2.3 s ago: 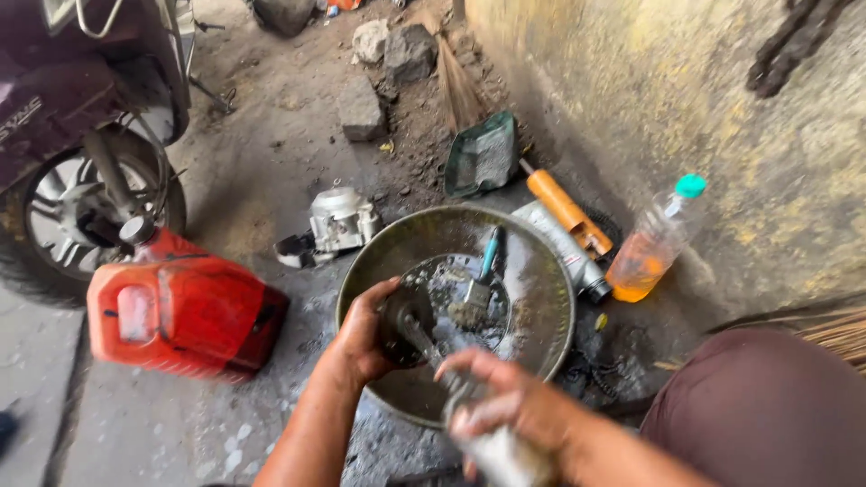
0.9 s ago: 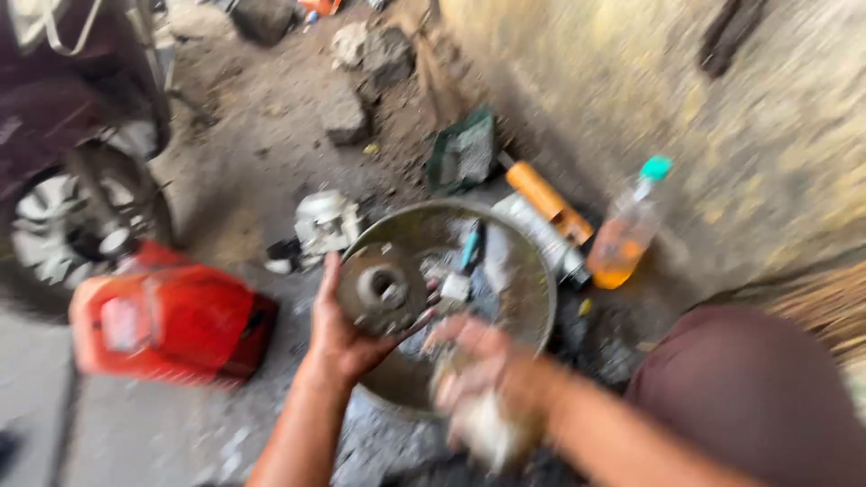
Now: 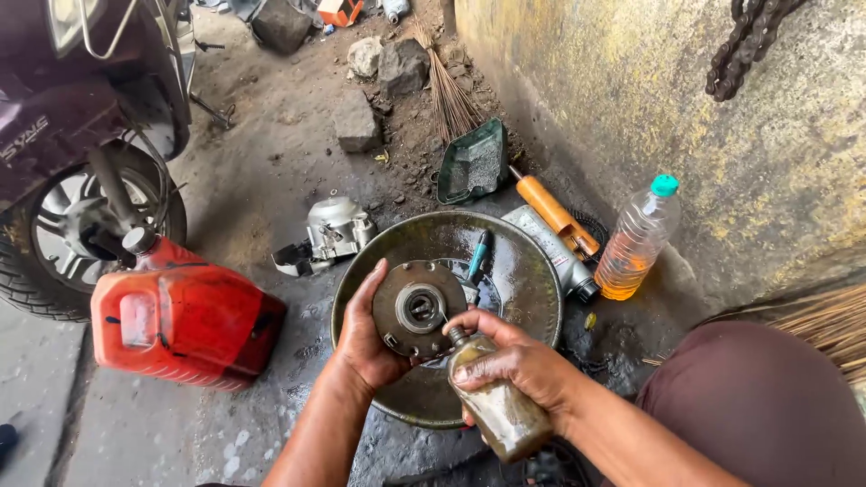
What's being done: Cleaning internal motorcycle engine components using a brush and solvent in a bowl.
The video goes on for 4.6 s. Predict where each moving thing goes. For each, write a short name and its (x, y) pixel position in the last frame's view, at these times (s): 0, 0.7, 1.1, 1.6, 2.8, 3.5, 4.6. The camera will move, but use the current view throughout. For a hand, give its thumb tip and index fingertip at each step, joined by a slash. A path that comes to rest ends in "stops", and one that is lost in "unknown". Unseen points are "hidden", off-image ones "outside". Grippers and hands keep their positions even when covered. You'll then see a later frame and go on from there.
round metal clutch plate with hub: (419, 308) (388, 286) (402, 302) (422, 295) (406, 299) (392, 282) (412, 285)
small grimy solvent bottle: (498, 399) (489, 418) (481, 424) (526, 407) (480, 431) (500, 429) (492, 425)
left hand: (378, 259)/(430, 274) (346, 261)/(411, 237) (364, 263)/(415, 258) (389, 275)/(415, 280) (387, 266)/(413, 274) (349, 253)/(408, 246) (368, 258)/(430, 245)
right hand: (463, 379)/(445, 331) (453, 415)/(427, 357) (463, 405)/(437, 348) (488, 380)/(470, 340) (463, 402)/(437, 349) (480, 385)/(455, 336) (464, 397)/(443, 346)

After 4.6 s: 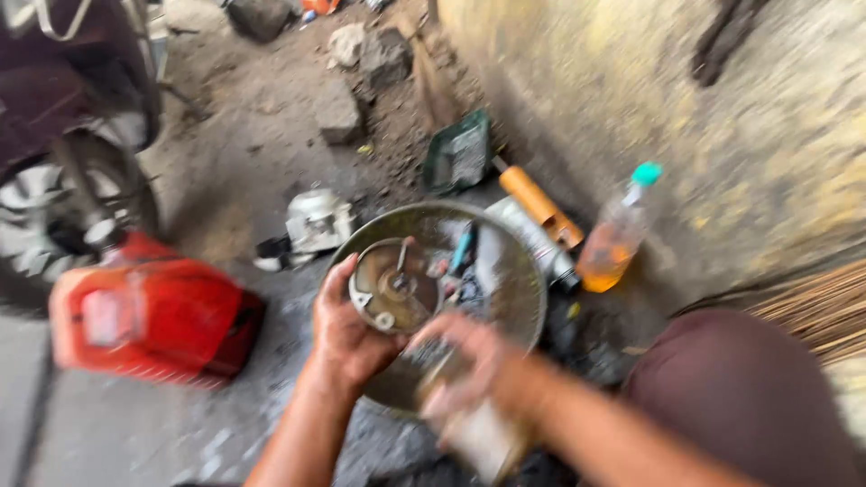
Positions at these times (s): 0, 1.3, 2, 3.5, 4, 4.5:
round metal clutch plate with hub: (396, 285) (354, 269) (367, 212) outside outside hidden
small grimy solvent bottle: (474, 423) (607, 343) (601, 337) stops
left hand: (353, 257)/(415, 245) (312, 248)/(371, 253) (374, 220)/(366, 154) outside outside outside/(43, 478)
right hand: (446, 397)/(426, 347) (599, 346)/(603, 316) (548, 244)/(570, 220) unknown

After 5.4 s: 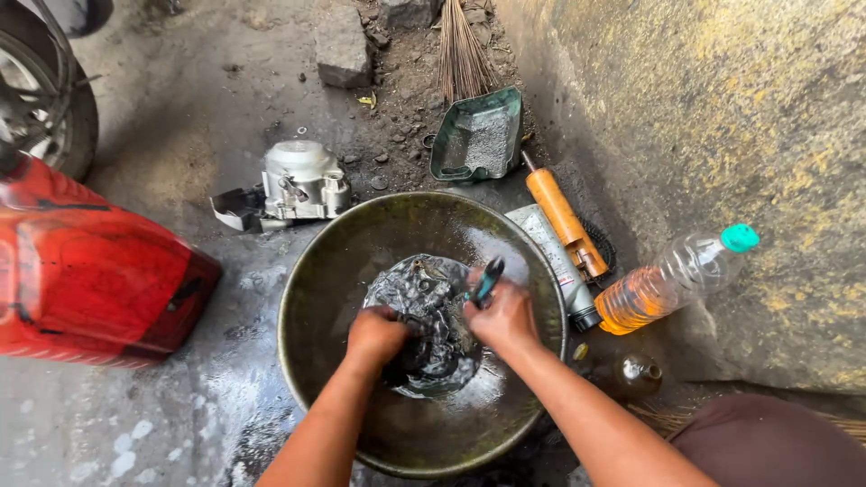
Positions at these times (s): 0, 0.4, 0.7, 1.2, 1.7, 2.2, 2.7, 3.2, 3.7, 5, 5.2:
teal-handled brush: (480, 294) (479, 293) (461, 313) (455, 320) (471, 309) (420, 326) (405, 338) (408, 330) (410, 329) (455, 299) (453, 308)
small dark greasy engine part: (406, 338) (386, 323) (413, 344) (427, 360) (411, 344) (405, 353) (394, 356) (397, 352) (403, 361) (385, 347) (363, 344)
left hand: (410, 327)/(402, 321) (355, 274)/(390, 280) (393, 307)/(417, 313) (401, 318)/(433, 317) (380, 315)/(404, 315) (386, 325)/(414, 324) (386, 326)/(412, 322) (391, 318)/(412, 314) (399, 322)/(424, 327) (350, 313)/(383, 312) (341, 310)/(370, 310)
right hand: (471, 306)/(482, 275) (447, 309)/(448, 282) (420, 328)/(421, 306) (419, 331)/(418, 315) (462, 315)/(470, 308) (410, 332)/(407, 322) (410, 346)/(408, 333) (410, 328)/(420, 323) (412, 331)/(415, 328) (452, 308)/(458, 302) (461, 322)/(466, 308)

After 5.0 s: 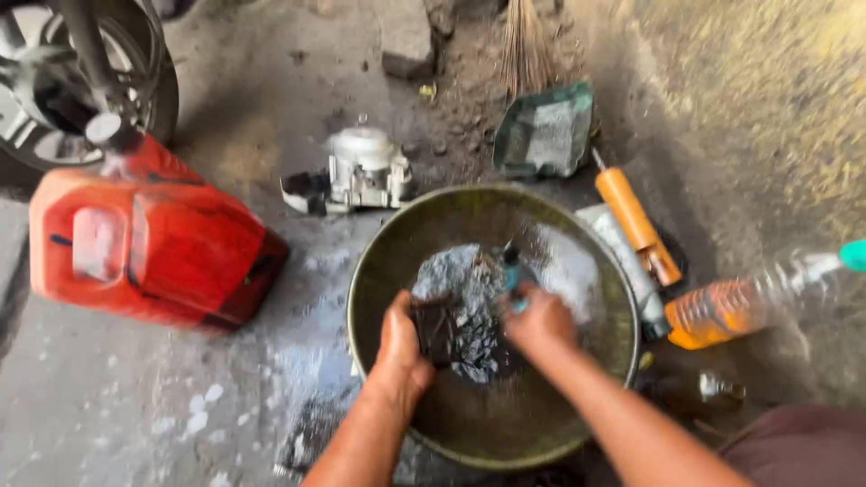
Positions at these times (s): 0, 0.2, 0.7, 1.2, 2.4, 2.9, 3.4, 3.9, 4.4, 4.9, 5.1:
teal-handled brush: (513, 289) (510, 298) (485, 274) (482, 282) (454, 291) (460, 285) (476, 282) (477, 275) (484, 278) (507, 291) (453, 288)
small dark greasy engine part: (434, 330) (412, 325) (450, 340) (455, 336) (438, 326) (433, 326) (449, 334) (445, 332) (453, 340) (432, 320) (435, 332)
left hand: (402, 294)/(435, 296) (393, 290)/(421, 293) (440, 301)/(467, 308) (439, 295)/(459, 293) (434, 294)/(455, 301) (429, 294)/(453, 295) (434, 291)/(458, 292) (428, 299)/(457, 297) (422, 297)/(456, 298) (414, 289)/(437, 282) (430, 297)/(456, 285)
right hand: (499, 298)/(505, 293) (507, 313)/(512, 299) (450, 313)/(447, 304) (452, 304)/(452, 297) (441, 321)/(443, 310) (448, 306)/(455, 302) (462, 302)/(469, 296) (466, 305)/(468, 296) (447, 300)/(453, 298) (494, 314)/(498, 299) (456, 307)/(461, 296)

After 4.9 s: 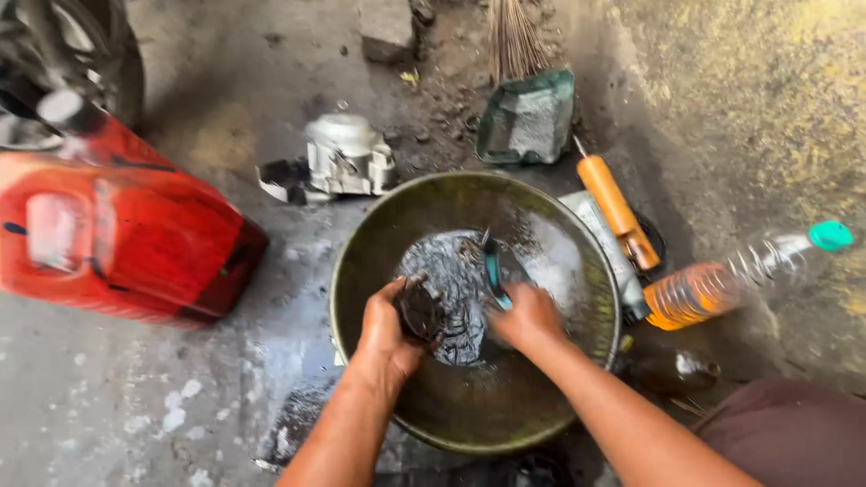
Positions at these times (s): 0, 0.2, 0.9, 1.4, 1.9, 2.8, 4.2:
teal-handled brush: (495, 283) (442, 280) (502, 282) (436, 314) (475, 261) (433, 301) (431, 284)
small dark greasy engine part: (421, 313) (424, 324) (426, 312) (423, 318) (452, 330) (426, 330) hidden
left hand: (403, 281)/(425, 275) (418, 289)/(444, 277) (402, 280)/(435, 282) (419, 281)/(447, 291) (432, 289)/(460, 292) (428, 290)/(461, 297) (408, 288)/(442, 291)
right hand: (483, 305)/(487, 290) (444, 299)/(449, 288) (495, 293)/(503, 281) (448, 314)/(450, 303) (452, 295)/(457, 287) (447, 308)/(452, 297) (436, 306)/(445, 306)

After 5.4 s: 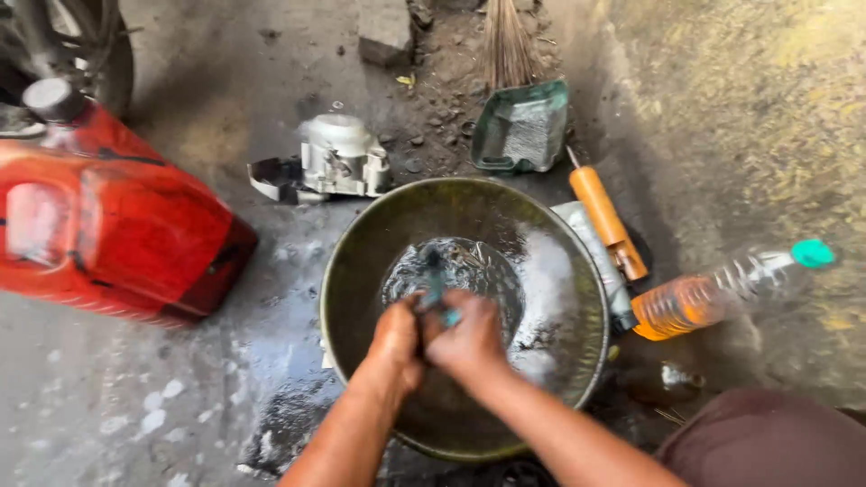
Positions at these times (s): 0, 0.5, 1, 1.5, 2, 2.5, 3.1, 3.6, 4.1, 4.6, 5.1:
teal-handled brush: (437, 295) (474, 269) (464, 283) (485, 271) (502, 275) (466, 269) (474, 260) (505, 278) (473, 271) (473, 261) (467, 262)
small dark greasy engine part: (421, 331) (449, 335) (427, 327) (450, 337) (423, 327) (439, 325) (445, 336) (432, 322) (448, 337) (428, 325) (430, 322)
left hand: (426, 298)/(447, 298) (429, 299)/(453, 290) (416, 287)/(442, 295) (424, 288)/(454, 295) (409, 287)/(438, 300) (420, 296)/(449, 300) (428, 300)/(460, 299) (413, 287)/(441, 288) (422, 299)/(446, 296) (401, 283)/(439, 285) (407, 288)/(436, 282)
right hand: (447, 309)/(448, 295) (466, 291)/(476, 287) (443, 306)/(446, 293) (449, 305)/(449, 298) (479, 308)/(491, 303) (445, 307)/(447, 297) (440, 291)/(459, 297) (486, 302)/(493, 297) (440, 301)/(447, 298) (436, 296)/(446, 292) (448, 303)/(459, 303)

